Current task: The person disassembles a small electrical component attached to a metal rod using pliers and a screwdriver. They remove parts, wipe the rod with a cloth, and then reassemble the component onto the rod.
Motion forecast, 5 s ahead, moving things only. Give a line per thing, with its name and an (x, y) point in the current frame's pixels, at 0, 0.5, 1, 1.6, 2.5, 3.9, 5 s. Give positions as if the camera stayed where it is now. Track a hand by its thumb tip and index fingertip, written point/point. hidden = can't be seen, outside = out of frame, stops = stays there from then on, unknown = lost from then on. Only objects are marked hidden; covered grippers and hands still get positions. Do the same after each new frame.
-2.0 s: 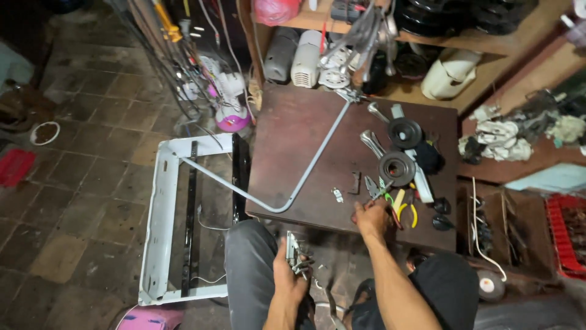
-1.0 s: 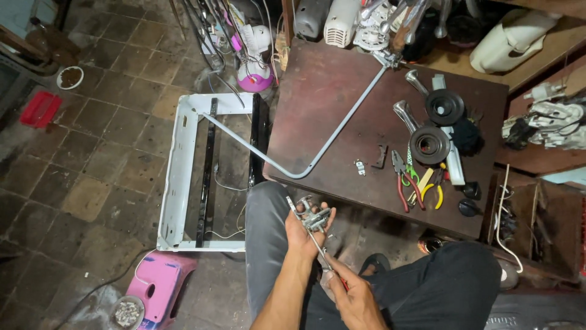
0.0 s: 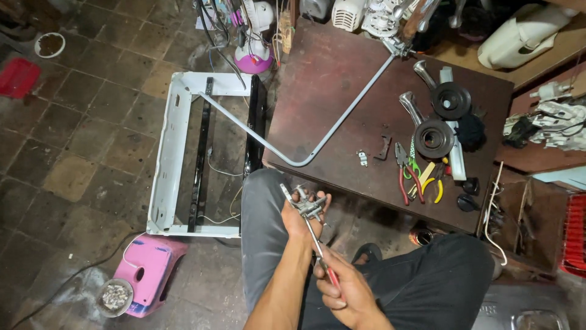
small metal valve assembly: (307, 205) (302, 197) (305, 201) (308, 198) (318, 196) (331, 193) (333, 195)
red-handled screwdriver: (328, 268) (319, 243) (322, 248) (329, 259) (348, 240) (383, 221) (381, 227)
left hand: (296, 194)/(299, 196) (291, 188)/(298, 190) (295, 191)/(299, 193) (299, 186)/(300, 193) (302, 189)/(318, 181) (339, 202)/(329, 194) (342, 204)/(332, 196)
right hand: (327, 251)/(318, 247) (316, 248)/(314, 237) (329, 254)/(320, 251) (326, 248)/(322, 241) (345, 246)/(357, 241) (365, 220)/(372, 217) (368, 220)/(360, 213)

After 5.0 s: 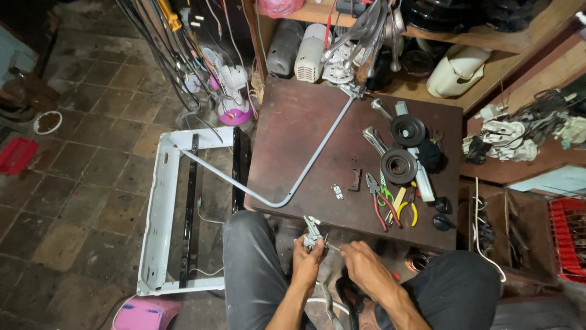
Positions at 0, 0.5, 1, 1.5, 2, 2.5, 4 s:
small metal valve assembly: (312, 234) (311, 233) (309, 232) (308, 232) (307, 231) (307, 232) (288, 240)
red-handled screwdriver: (359, 259) (359, 256) (356, 255) (367, 255) (367, 249) (385, 235) (317, 289)
left hand: (321, 241)/(312, 234) (320, 239)/(311, 234) (318, 238)/(309, 233) (318, 239)/(309, 233) (317, 239)/(306, 232) (308, 234)/(307, 235) (285, 234)/(289, 234)
right hand: (345, 254)/(338, 248) (345, 252)/(335, 243) (337, 252)/(330, 242) (336, 252)/(327, 240) (323, 241)/(326, 238) (347, 208)/(347, 209) (318, 298)/(315, 277)

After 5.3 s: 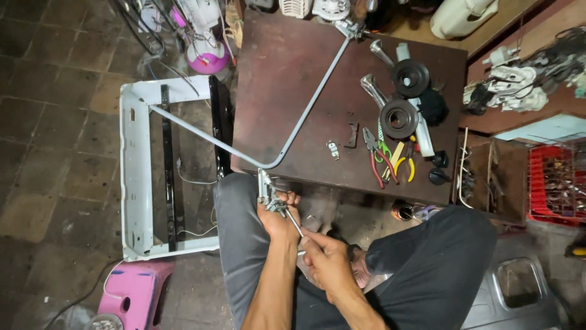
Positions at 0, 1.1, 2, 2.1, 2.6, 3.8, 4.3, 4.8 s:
small metal valve assembly: (272, 198) (301, 198) (315, 189) stops
red-handled screwdriver: (302, 236) (366, 229) (371, 206) (371, 203) (369, 201) (373, 203) stops
left hand: (267, 196)/(279, 201) (289, 198)/(304, 192) (303, 188)/(317, 183) (302, 188)/(317, 181) (301, 189)/(315, 183) (302, 191)/(317, 183) stops
right hand: (305, 241)/(300, 228) (344, 229)/(337, 224) (353, 210)/(342, 196) (344, 207)/(340, 202) (341, 206)/(337, 200) (350, 206)/(340, 201) (350, 207)/(338, 199) (354, 206)/(335, 200)

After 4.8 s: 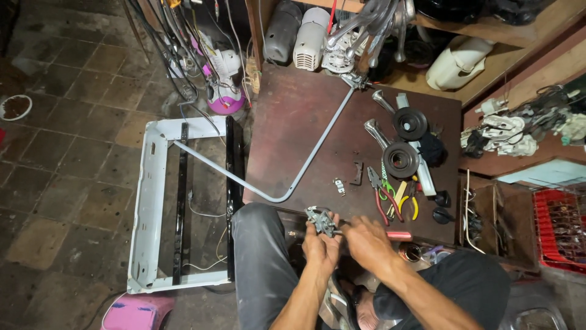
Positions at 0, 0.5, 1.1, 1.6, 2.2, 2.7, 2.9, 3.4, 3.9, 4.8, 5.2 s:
red-handled screwdriver: (381, 235) (358, 240) (361, 248) (364, 253) hidden hidden hidden hidden (362, 245) (364, 241) (370, 195)
left hand: (309, 222)/(326, 213) (311, 216)/(332, 210) (312, 215)/(324, 212) (311, 214)/(320, 210) (313, 213)/(323, 212) (310, 213)/(318, 215) (311, 212)/(319, 216) (309, 212)/(314, 210) stops
right hand: (361, 239)/(342, 233) (334, 233)/(341, 221) (334, 229)/(346, 214) (344, 221)/(340, 217) (340, 224)/(337, 224) (333, 232)/(336, 216) (329, 234)/(337, 214) (338, 220)/(335, 211) (339, 220)/(339, 211) (349, 213)/(351, 207) (359, 196)/(358, 193)

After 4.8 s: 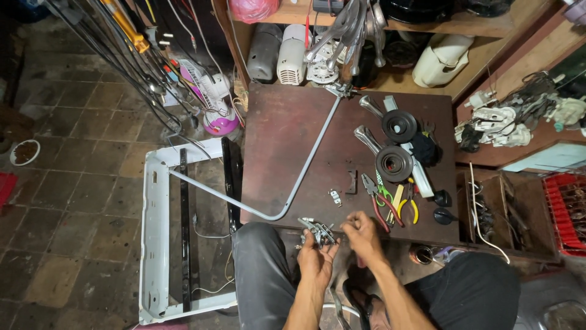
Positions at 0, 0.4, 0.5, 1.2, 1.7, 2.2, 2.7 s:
red-handled screwdriver: (360, 255) (363, 206) (366, 205) (397, 200) stops
small metal cover plate: hidden hidden hidden hidden (338, 232) (344, 228) (350, 225)
left hand: (308, 230)/(314, 228) (305, 231)/(311, 229) (304, 231)/(309, 228) (308, 230)/(318, 225) (316, 229)/(327, 229) (312, 230)/(327, 224) (310, 226)/(336, 218)
right hand: (344, 226)/(346, 220) (353, 207)/(352, 204) (357, 206)/(357, 204) (381, 198)/(376, 185) (340, 246)/(343, 219) (346, 243)/(349, 217) (353, 238)/(353, 215)

